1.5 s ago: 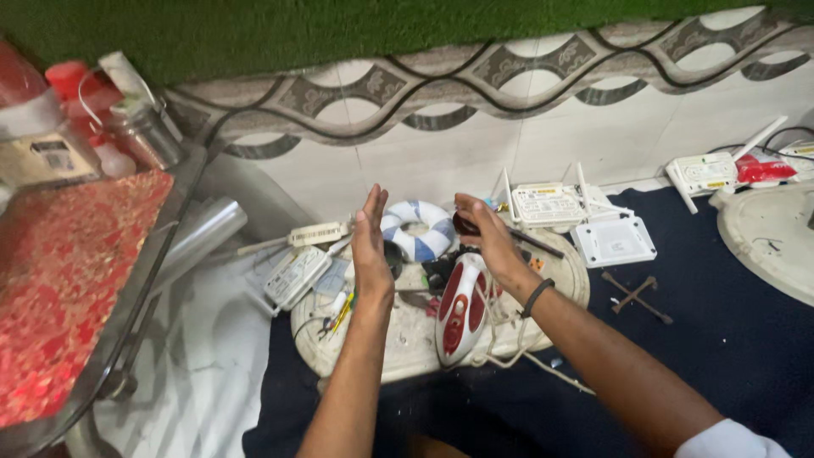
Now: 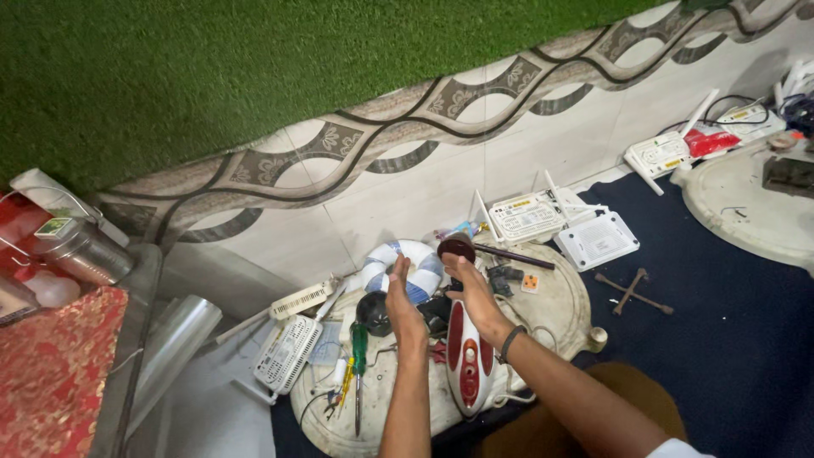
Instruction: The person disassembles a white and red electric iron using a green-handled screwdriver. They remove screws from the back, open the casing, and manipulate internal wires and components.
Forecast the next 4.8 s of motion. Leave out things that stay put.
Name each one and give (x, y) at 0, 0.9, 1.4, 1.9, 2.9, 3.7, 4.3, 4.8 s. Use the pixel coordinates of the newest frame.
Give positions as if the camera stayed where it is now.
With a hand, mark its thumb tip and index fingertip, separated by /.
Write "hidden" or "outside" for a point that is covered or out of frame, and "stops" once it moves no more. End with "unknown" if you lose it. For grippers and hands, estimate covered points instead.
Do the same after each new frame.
white and red electric iron: (469, 356) (469, 356) (451, 353) (453, 360) (429, 363) (400, 357) (404, 355) (408, 353)
left hand: (390, 275)/(401, 256) (419, 301)/(422, 294) (436, 342)/(428, 329) (441, 344)/(439, 336) (420, 339)/(416, 332) (391, 347)/(386, 320) (390, 352)/(392, 315) (395, 348)/(397, 313)
right hand: (463, 261)/(446, 258) (470, 273)/(453, 271) (444, 295)/(443, 278) (446, 319)/(442, 286) (425, 334)/(423, 302) (419, 343)/(426, 303) (418, 368)/(416, 339) (422, 366)/(422, 341)

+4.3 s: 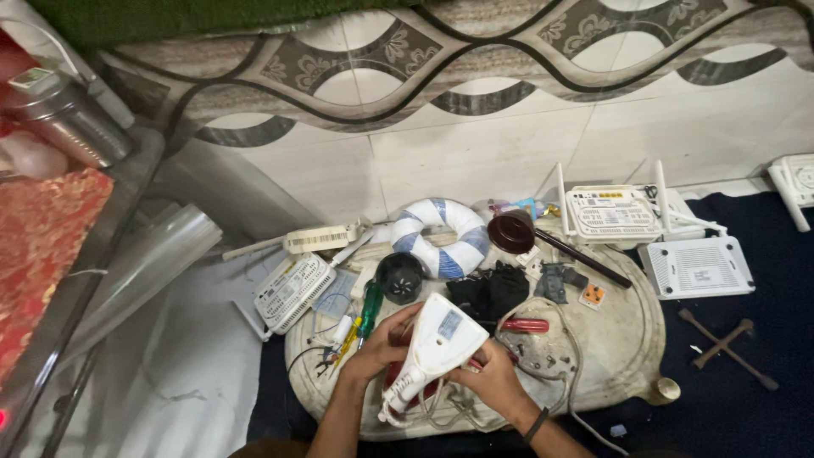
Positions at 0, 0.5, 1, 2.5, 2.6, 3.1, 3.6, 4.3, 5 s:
left hand: (417, 352)/(427, 305) (423, 350)/(433, 304) (422, 345)/(428, 307) (418, 347)/(438, 317) (417, 348)/(434, 322) (414, 346)/(429, 321) (401, 314)/(417, 301) (432, 363)/(424, 298) (428, 345)/(411, 303)
right hand: (446, 373)/(449, 338) (450, 370)/(455, 340) (447, 364)/(452, 341) (435, 373)/(443, 325) (436, 375)/(442, 327) (454, 375)/(452, 314) (440, 367)/(451, 319) (446, 361)/(452, 317) (465, 339)/(469, 285)

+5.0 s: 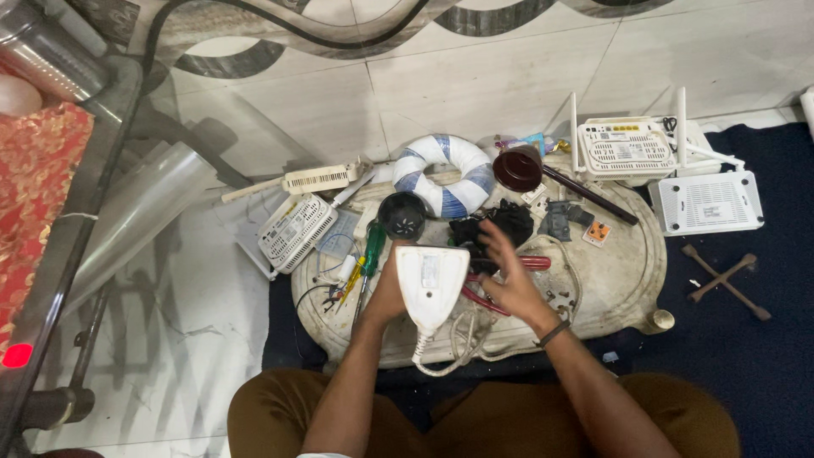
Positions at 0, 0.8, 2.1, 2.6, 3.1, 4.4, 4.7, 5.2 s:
light green-handled screwdriver: hidden hidden (487, 262) (471, 215) (487, 207) (466, 268) (469, 270) (502, 293)
left hand: (440, 284)/(422, 242) (419, 273)/(412, 242) (436, 281)/(419, 235) (443, 292)/(423, 248) (448, 285)/(421, 240) (450, 294)/(427, 247) stops
right hand: (479, 278)/(485, 223) (495, 292)/(484, 279) (480, 264)/(482, 259) (504, 243)/(504, 238) (484, 254)/(475, 234) (454, 292)/(457, 276) (450, 290)/(456, 276) (460, 285)/(452, 253)

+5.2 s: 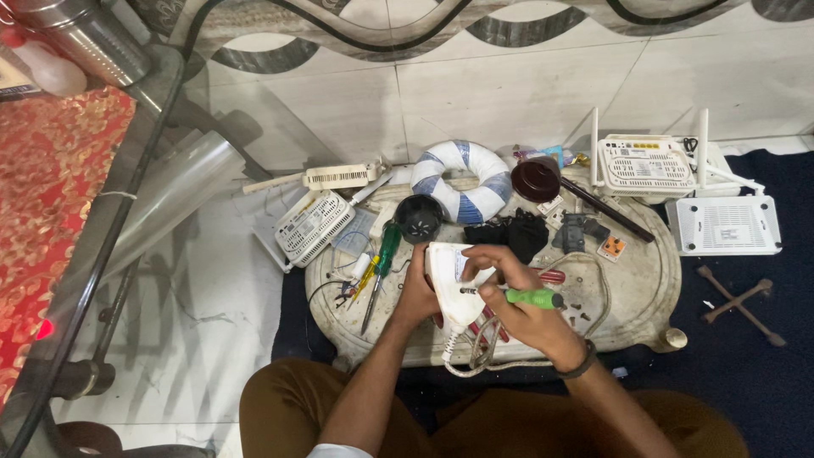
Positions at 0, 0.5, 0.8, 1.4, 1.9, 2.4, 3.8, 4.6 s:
light green-handled screwdriver: (519, 296) (497, 271) (509, 270) (496, 270) (490, 275) (494, 269) (487, 280) (484, 284)
right hand: (477, 287)/(472, 255) (461, 291)/(468, 267) (478, 277)/(479, 260) (478, 286)/(491, 239) (480, 288)/(478, 266) (480, 280)/(484, 249) (487, 292)/(483, 249) (482, 291)/(480, 273)

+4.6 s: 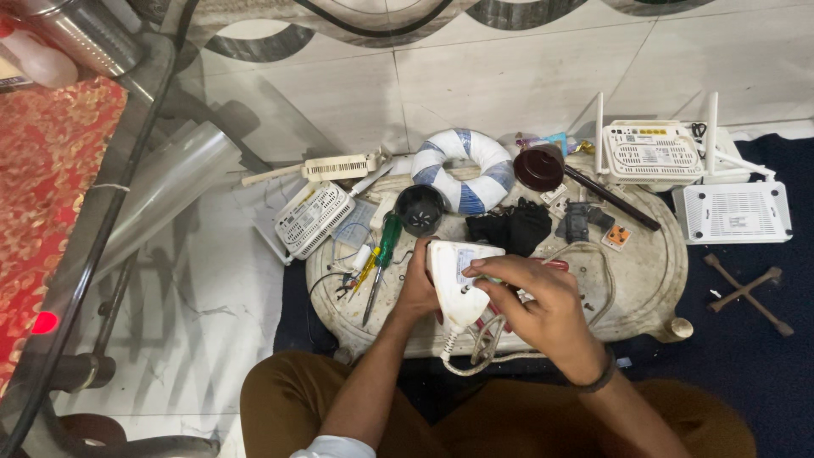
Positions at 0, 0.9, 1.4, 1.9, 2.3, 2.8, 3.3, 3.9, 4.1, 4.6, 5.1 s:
white and red electric iron: (458, 282) (450, 276) (453, 281) (458, 287) (458, 290) (458, 291) (460, 290) (462, 296) stops
light green-handled screwdriver: (485, 279) (478, 282) (489, 275) (479, 291) (475, 291) (475, 297) (489, 297) (505, 273) (501, 275) (490, 282) (488, 293)
left hand: (470, 286)/(445, 243) (462, 279)/(439, 243) (464, 286)/(441, 246) (468, 287)/(444, 249) (469, 298)/(446, 249) (469, 295)/(446, 251) (469, 295)/(448, 253) (469, 295)/(446, 256) (468, 295)/(446, 254) (469, 299)/(448, 256) (471, 305)/(450, 259)
right hand: (483, 286)/(481, 267) (477, 294)/(475, 269) (487, 286)/(491, 250) (467, 305)/(471, 277) (472, 303)/(461, 263) (478, 300)/(459, 284) (465, 311)/(497, 284) (498, 273)/(496, 256) (495, 278)/(493, 263) (477, 292)/(482, 269) (474, 306)/(481, 276)

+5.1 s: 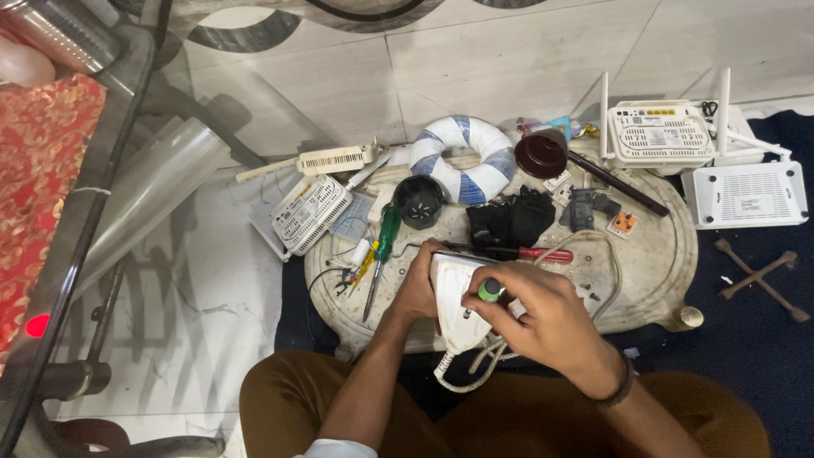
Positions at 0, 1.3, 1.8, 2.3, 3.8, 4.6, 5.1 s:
light green-handled screwdriver: (486, 294) (495, 278) (492, 280) (483, 289) (494, 292) (487, 298) (483, 302)
left hand: (470, 302)/(448, 255) (468, 294)/(444, 252) (469, 295)/(448, 252) (469, 300)/(447, 251) (469, 294)/(445, 250) (472, 298)/(451, 253) (467, 283)/(438, 250)
right hand: (472, 308)/(478, 277) (479, 281)/(492, 259) (478, 282)/(490, 260) (467, 296)/(467, 277) (515, 272)/(499, 302) (495, 316)/(485, 339) (517, 272)/(507, 309)

